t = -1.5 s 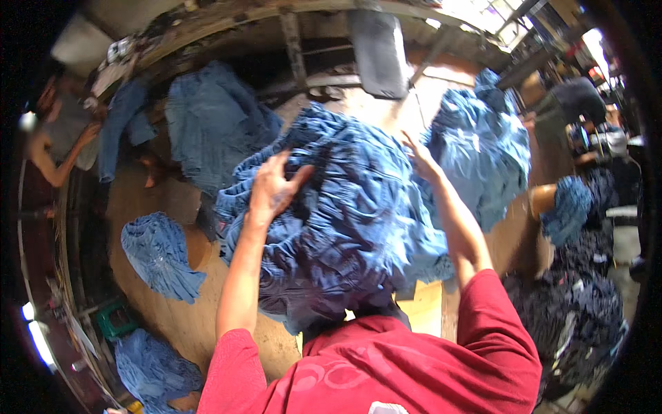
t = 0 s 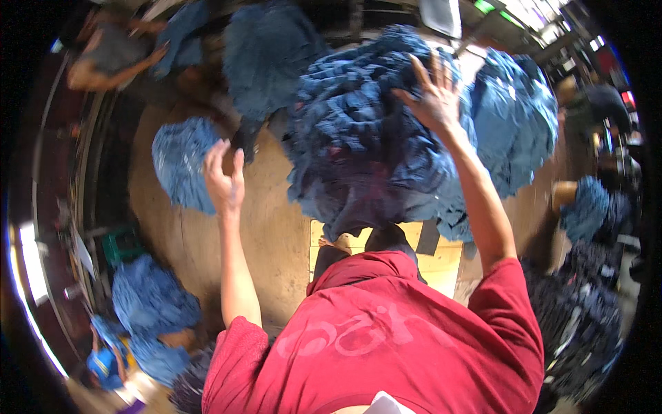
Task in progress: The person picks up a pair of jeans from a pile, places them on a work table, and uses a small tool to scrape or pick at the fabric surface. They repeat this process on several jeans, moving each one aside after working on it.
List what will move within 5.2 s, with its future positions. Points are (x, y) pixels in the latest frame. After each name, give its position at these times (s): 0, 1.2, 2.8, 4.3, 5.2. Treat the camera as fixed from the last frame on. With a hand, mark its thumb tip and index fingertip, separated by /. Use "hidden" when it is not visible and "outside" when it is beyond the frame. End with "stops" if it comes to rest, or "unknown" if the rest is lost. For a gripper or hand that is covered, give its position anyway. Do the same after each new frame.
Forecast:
left hand: (241, 152)/(228, 144) (261, 283)/(260, 284) (216, 185)/(217, 195) (209, 165)/(210, 170) (304, 23)/(304, 28)
right hand: (396, 90)/(413, 57) (397, 146)/(425, 125) (473, 160)/(482, 174) (440, 148)/(471, 166) (465, 229)/(478, 244)

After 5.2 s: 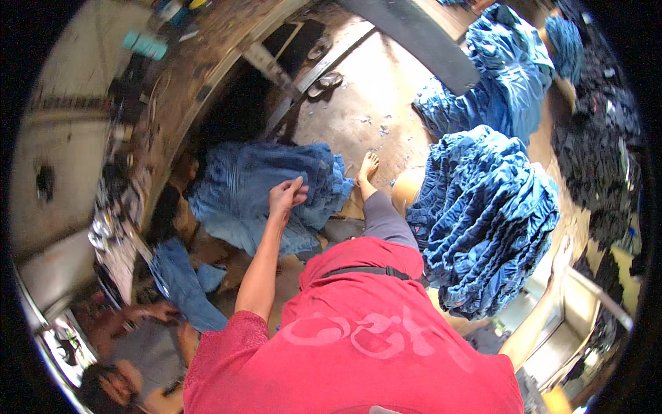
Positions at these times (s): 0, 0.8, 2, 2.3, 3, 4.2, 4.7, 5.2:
blue denim jeans with elastic waistband: hidden hidden hidden hidden hidden (557, 269) (583, 80) (498, 72)
small scraping blade tool: hidden outside outside outside (466, 71) (593, 319) (552, 214) (454, 107)
left hand: (299, 181)/(299, 180) (316, 61)/(314, 67) (294, 10)/(295, 11) outside (424, 20)/(423, 18) (464, 49)/(462, 47) (570, 38)/(573, 76) (471, 56)/(471, 69)
right hand: (561, 242)/(569, 236) (532, 113)/(535, 103) outside outside (475, 74)/(466, 67) (592, 305)/(590, 314) (595, 101)/(602, 113) (450, 110)/(457, 108)

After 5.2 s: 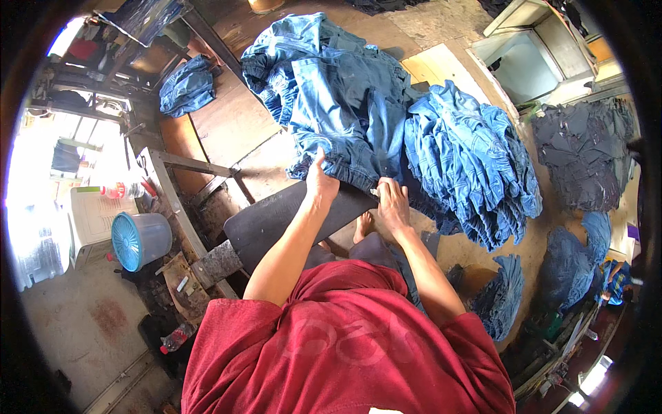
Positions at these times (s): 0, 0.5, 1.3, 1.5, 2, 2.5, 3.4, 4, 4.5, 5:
blue denim jeans with elastic waistband: (339, 119) (340, 191) (322, 197) (320, 196) (302, 214) (295, 225) (295, 216) stops
small scraping blade tool: (375, 191) hidden hidden hidden hidden hidden (297, 203) (297, 206) (298, 203) (298, 201)
left hand: (320, 148)/(331, 146) (304, 210)/(302, 206) (312, 214)/(289, 196) (328, 213)/(299, 191) (284, 244)/(255, 220) (283, 196)/(276, 188) (297, 194)/(292, 189) stops
right hand: (378, 196)/(378, 190) (328, 275)/(335, 255) (372, 143)/(396, 137) (363, 144)/(382, 136) (380, 159)/(396, 156) (367, 201)/(382, 197) (302, 210)/(298, 200) stops

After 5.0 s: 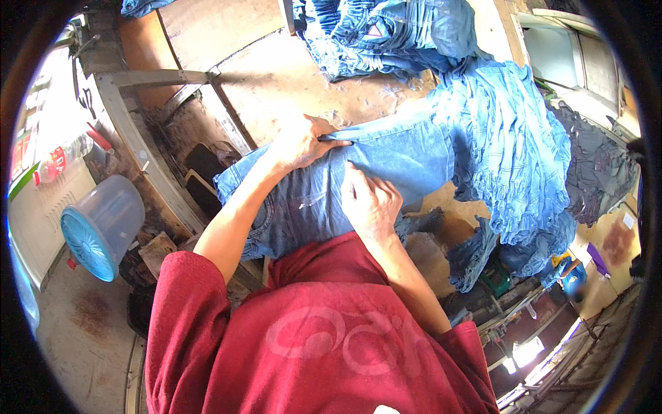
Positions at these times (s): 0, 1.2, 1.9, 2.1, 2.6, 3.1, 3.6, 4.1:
small scraping blade tool: (350, 166) (357, 175) (354, 169) (357, 180) (359, 180) (359, 173) (361, 170) hidden
left hand: (346, 147)/(332, 136) (348, 147)/(335, 137) (348, 147)/(333, 139) (348, 146)/(333, 137) (348, 146)/(333, 138) (348, 145)/(332, 139) (348, 145)/(330, 139) (334, 164)/(326, 146)
right hand: (352, 180)/(349, 171) (360, 188)/(359, 179) (358, 181)/(357, 171) (360, 189)/(358, 180) (361, 188)/(360, 180) (363, 183)/(361, 176) (363, 183)/(362, 175) (366, 186)/(379, 177)

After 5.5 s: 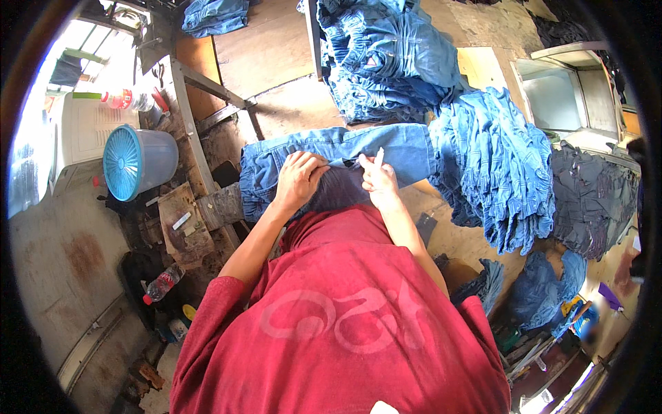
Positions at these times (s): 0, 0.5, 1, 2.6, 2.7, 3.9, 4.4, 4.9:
blue denim jeans with elastic waistband: (336, 153) (340, 153) (340, 153) (341, 159) (341, 158) (341, 163) (344, 166) (345, 159)
small scraping blade tool: (379, 158) (379, 165) (360, 165) hidden hidden (376, 178) (382, 181) (385, 175)
left hand: (325, 170)/(322, 166) (321, 168)/(318, 164) (340, 181)/(345, 173) (348, 174)/(348, 177) (348, 174)/(348, 177) (352, 182)/(350, 186) stops
right hand: (360, 155)/(362, 160) (358, 164)/(358, 167) (350, 169)/(351, 166) (353, 179)/(357, 180) (352, 179)/(356, 179) (364, 173)/(373, 187) (368, 178)/(377, 190) (371, 172)/(377, 182)

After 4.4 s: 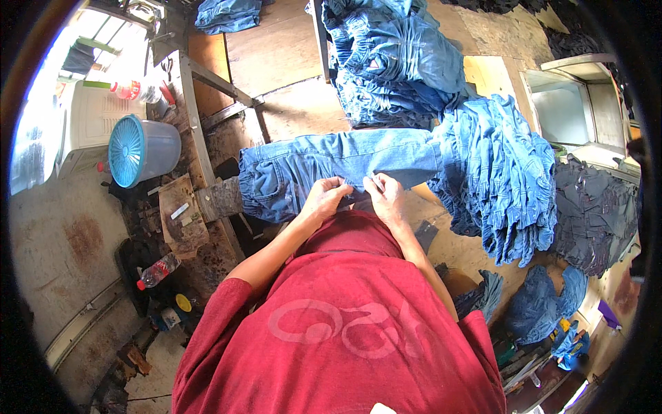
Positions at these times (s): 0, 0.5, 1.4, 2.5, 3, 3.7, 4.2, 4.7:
small scraping blade tool: (378, 183) (381, 177) (339, 187) (368, 170) (394, 154) hidden hidden hidden
left hand: (352, 184)/(352, 191) (349, 182)/(349, 187) (324, 200)/(345, 169) (325, 200)/(343, 171) (324, 196)/(343, 172) (288, 199)/(254, 184) (295, 217)/(262, 209) (322, 204)/(279, 182)
right hand: (363, 179)/(373, 192) (368, 173)/(373, 184) (342, 197)/(346, 200) (364, 172)/(373, 178) (398, 162)/(400, 167) (445, 152)/(449, 158) (436, 143)/(436, 141) (450, 140)/(454, 133)

